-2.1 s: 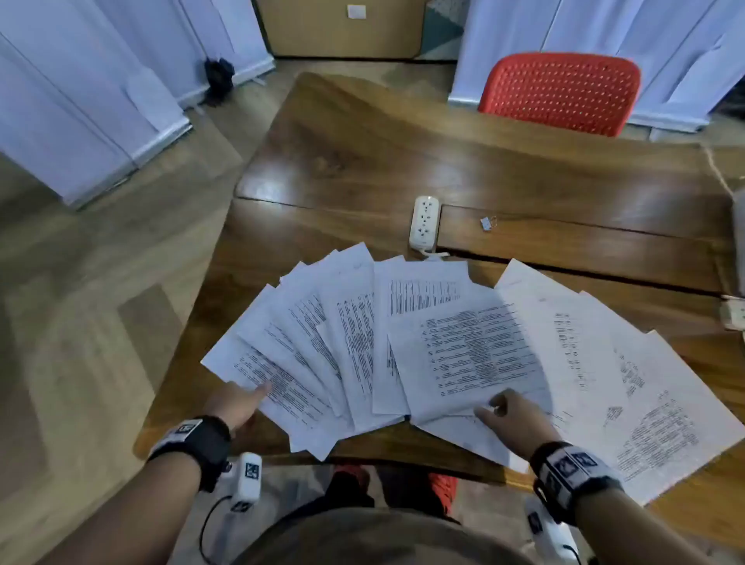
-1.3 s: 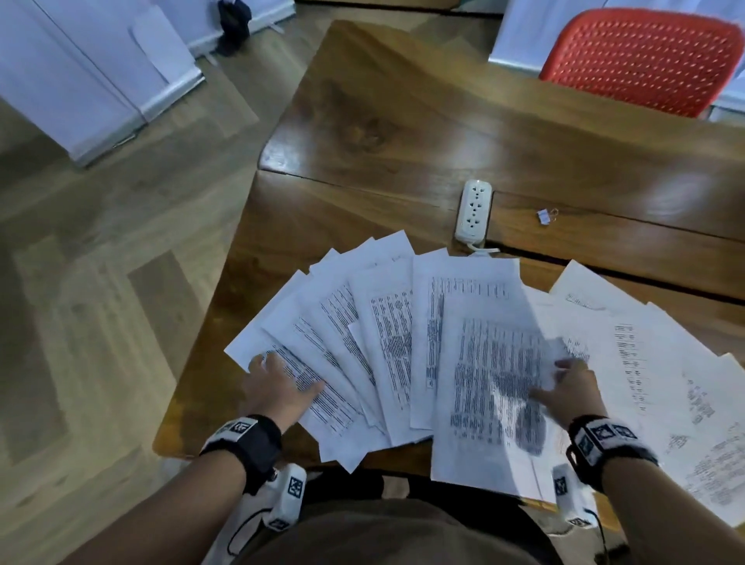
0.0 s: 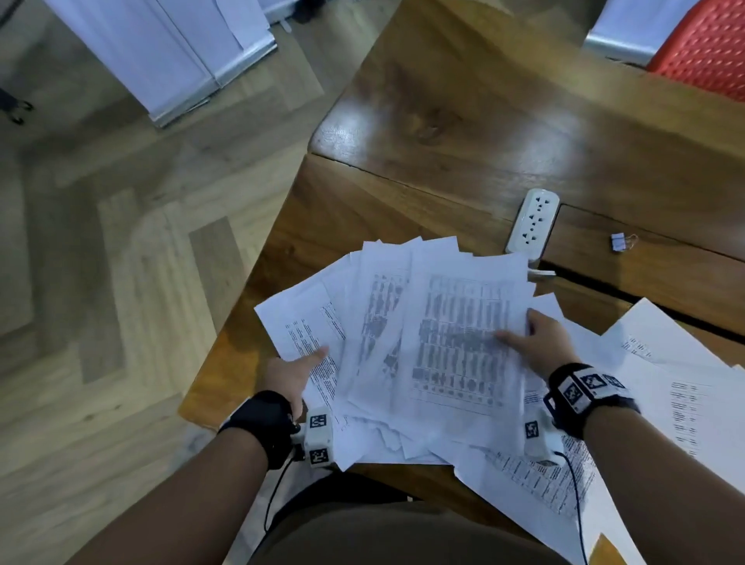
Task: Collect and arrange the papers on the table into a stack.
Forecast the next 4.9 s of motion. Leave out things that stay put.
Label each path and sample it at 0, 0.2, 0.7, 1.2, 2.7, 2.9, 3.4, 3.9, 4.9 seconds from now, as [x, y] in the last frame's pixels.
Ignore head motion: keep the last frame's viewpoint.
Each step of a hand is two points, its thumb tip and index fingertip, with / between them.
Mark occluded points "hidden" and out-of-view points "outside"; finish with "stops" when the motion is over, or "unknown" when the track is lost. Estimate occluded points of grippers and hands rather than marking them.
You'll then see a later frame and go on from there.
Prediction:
stack of printed white papers: [419, 350] [417, 344] [409, 342] [404, 338] [393, 332] [397, 331] [418, 332] [442, 318] [555, 260]
left hand: [331, 346]/[319, 354] [342, 354]/[339, 345] [353, 356]/[350, 344] [352, 344]/[347, 336] [308, 335]/[312, 312] [313, 329]/[316, 314] [327, 332]/[337, 314] [356, 328]/[365, 313] [419, 258]/[411, 235]
right hand: [496, 330]/[517, 337] [486, 320]/[489, 317] [465, 317]/[482, 311] [459, 329]/[483, 318] [506, 321]/[506, 331] [557, 316]/[557, 319] [542, 309]/[509, 306] [513, 339]/[501, 319] [605, 314]/[627, 310]

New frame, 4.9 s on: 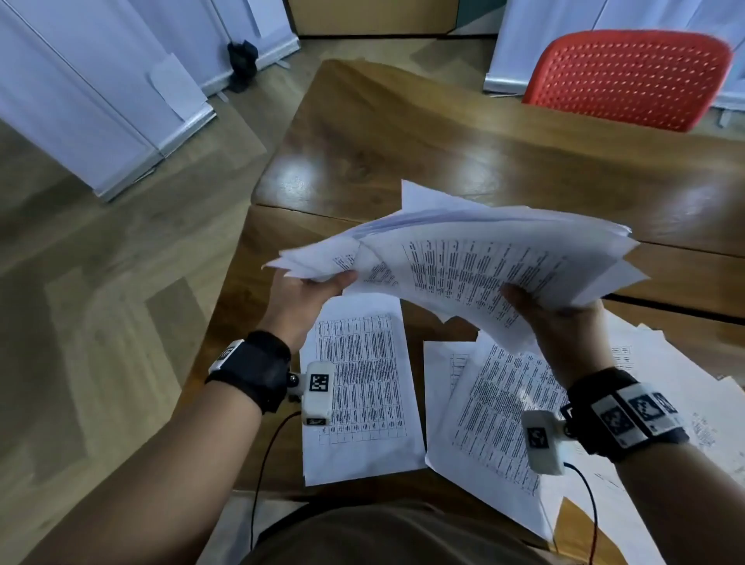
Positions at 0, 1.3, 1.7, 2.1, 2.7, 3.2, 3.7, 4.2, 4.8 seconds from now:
stack of printed white papers: [460, 259] [472, 278] [476, 279] [464, 271] [472, 268] [486, 269] [482, 279] [481, 275] [499, 301]
left hand: [353, 276]/[343, 259] [371, 275]/[361, 267] [374, 282]/[376, 267] [390, 296]/[385, 264] [416, 296]/[410, 260] [408, 273]/[406, 237] [391, 301]/[389, 281] [374, 233]/[388, 217] [553, 266]/[578, 216]
right hand: [507, 295]/[521, 288] [523, 307]/[527, 294] [522, 313]/[527, 296] [514, 317]/[521, 302] [512, 310]/[519, 295] [518, 300]/[528, 283] [520, 287]/[536, 288] [524, 302]/[539, 283] [525, 308]/[535, 304]

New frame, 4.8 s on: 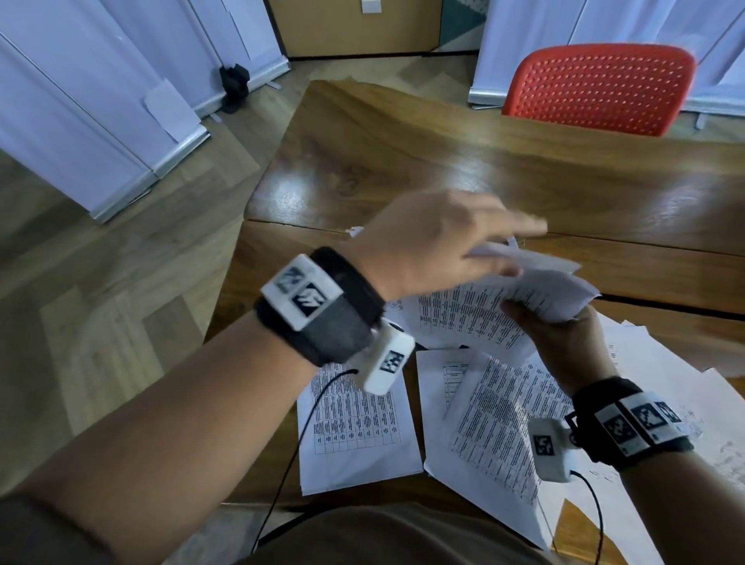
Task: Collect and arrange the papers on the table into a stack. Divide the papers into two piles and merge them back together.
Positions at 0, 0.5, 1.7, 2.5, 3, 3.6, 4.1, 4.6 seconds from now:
stack of printed white papers: [477, 301] [503, 264] [441, 282] [459, 297] [457, 316] [456, 301] [470, 244] [486, 263]
left hand: [519, 265]/[541, 218] [433, 275]/[431, 246] [426, 254]/[428, 250] [394, 317]/[384, 286] [374, 287]/[376, 294] [432, 293]/[426, 306] [421, 284]/[414, 252] [347, 321]/[315, 322]
right hand: [506, 307]/[514, 303] [534, 288]/[545, 276] [494, 276]/[508, 216] [517, 329]/[526, 323] [527, 342]/[533, 322] [510, 284]/[507, 263] [504, 263]/[524, 250] [516, 278]/[519, 297]

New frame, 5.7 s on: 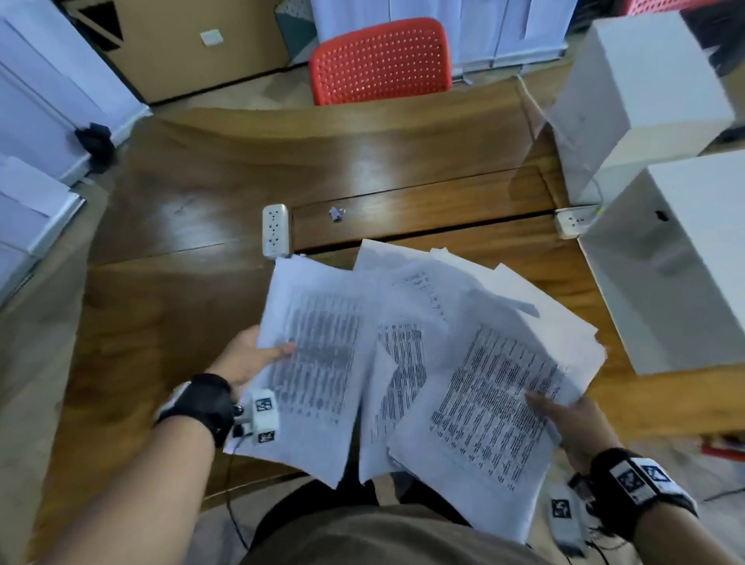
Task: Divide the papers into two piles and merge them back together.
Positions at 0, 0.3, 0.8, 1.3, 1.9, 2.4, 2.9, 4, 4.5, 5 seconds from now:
stack of printed white papers: [419, 373] [435, 373] [415, 366] [391, 330] [463, 387] [458, 392] [458, 392] [450, 383] [360, 292] [242, 298]
left hand: [295, 347]/[293, 334] [334, 346]/[325, 340] [272, 322]/[264, 320] [270, 246]/[265, 242] [400, 347]/[386, 315] [406, 361]/[387, 311] [404, 359]/[388, 311] [399, 335]/[395, 307] [280, 284]/[267, 279] [157, 290]/[170, 283]
right hand: [526, 395]/[530, 394] [511, 393]/[519, 394] [487, 375]/[493, 378] [490, 370]/[496, 374] [552, 415]/[550, 418] [533, 418]/[536, 422] [533, 419]/[536, 420] [534, 406]/[541, 408] [470, 307]/[474, 313] [313, 282]/[315, 273]

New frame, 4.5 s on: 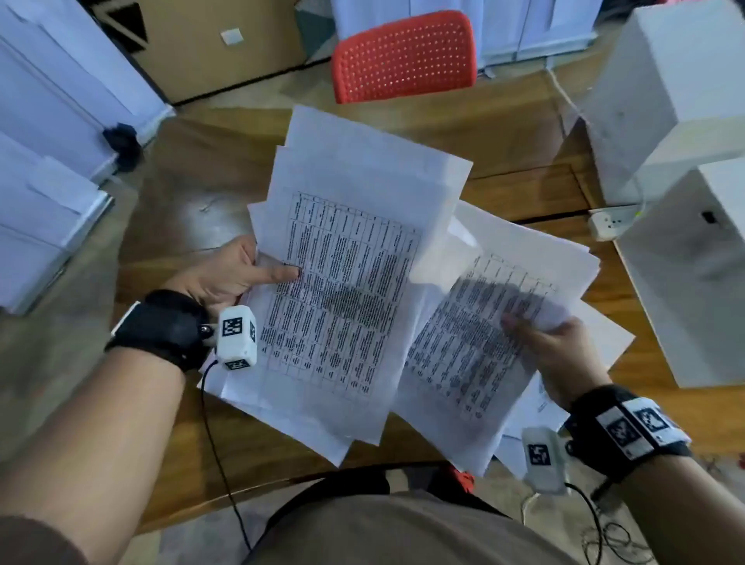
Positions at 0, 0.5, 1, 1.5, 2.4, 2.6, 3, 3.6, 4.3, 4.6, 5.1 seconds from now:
stack of printed white papers: [390, 297] [270, 301] [285, 315] [312, 296] [297, 285] [292, 275] [311, 279] [331, 243] [323, 235] [301, 245] [273, 299]
left hand: [310, 288]/[297, 284] [188, 292]/[200, 285] [242, 304]/[250, 288] [266, 348]/[272, 333] [272, 317]/[260, 292] [265, 307]/[255, 284] [281, 291]/[274, 295] [303, 254]/[294, 260] [297, 244]/[283, 267] [276, 256]/[267, 263] [242, 302]/[230, 294]
right hand: [503, 313]/[506, 319] [341, 285]/[343, 277] [321, 238]/[305, 250] [353, 304]/[362, 307] [343, 320]/[366, 306] [353, 305]/[368, 286] [434, 350]/[455, 311] [462, 367]/[481, 324] [528, 369]/[612, 405] [517, 360]/[569, 372] [495, 336]/[500, 330]

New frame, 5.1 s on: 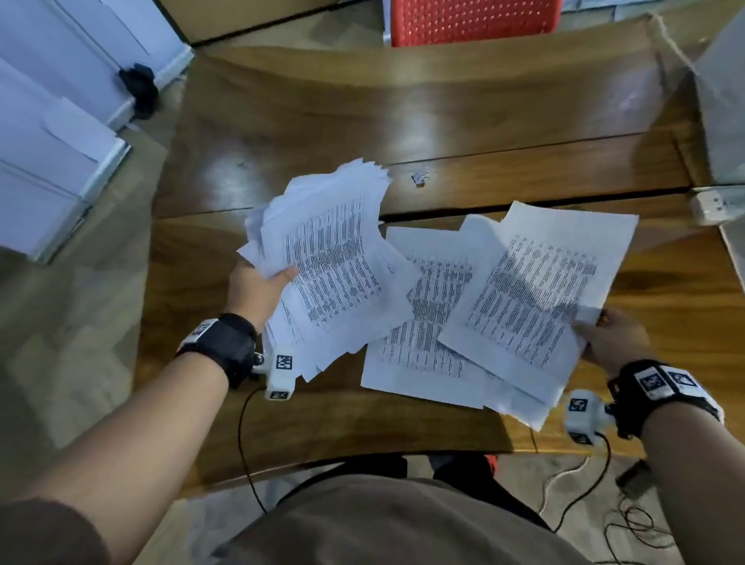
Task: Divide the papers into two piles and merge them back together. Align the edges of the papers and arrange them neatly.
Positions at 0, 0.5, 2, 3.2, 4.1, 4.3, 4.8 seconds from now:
stack of printed white papers: [332, 268] [381, 279] [386, 239] [396, 249] [399, 285] [407, 270] [401, 266]
left hand: [299, 269]/[285, 260] [304, 273]/[292, 268] [305, 281]/[298, 244] [342, 255]/[339, 233] [274, 319]/[280, 274] [310, 291]/[310, 265] [330, 282]/[325, 273]
right hand: [578, 325]/[582, 318] [458, 316]/[476, 304] [428, 293]/[427, 247] [449, 255]/[489, 195] [492, 263]/[494, 246] [495, 251]/[497, 223] [476, 274]/[491, 263]

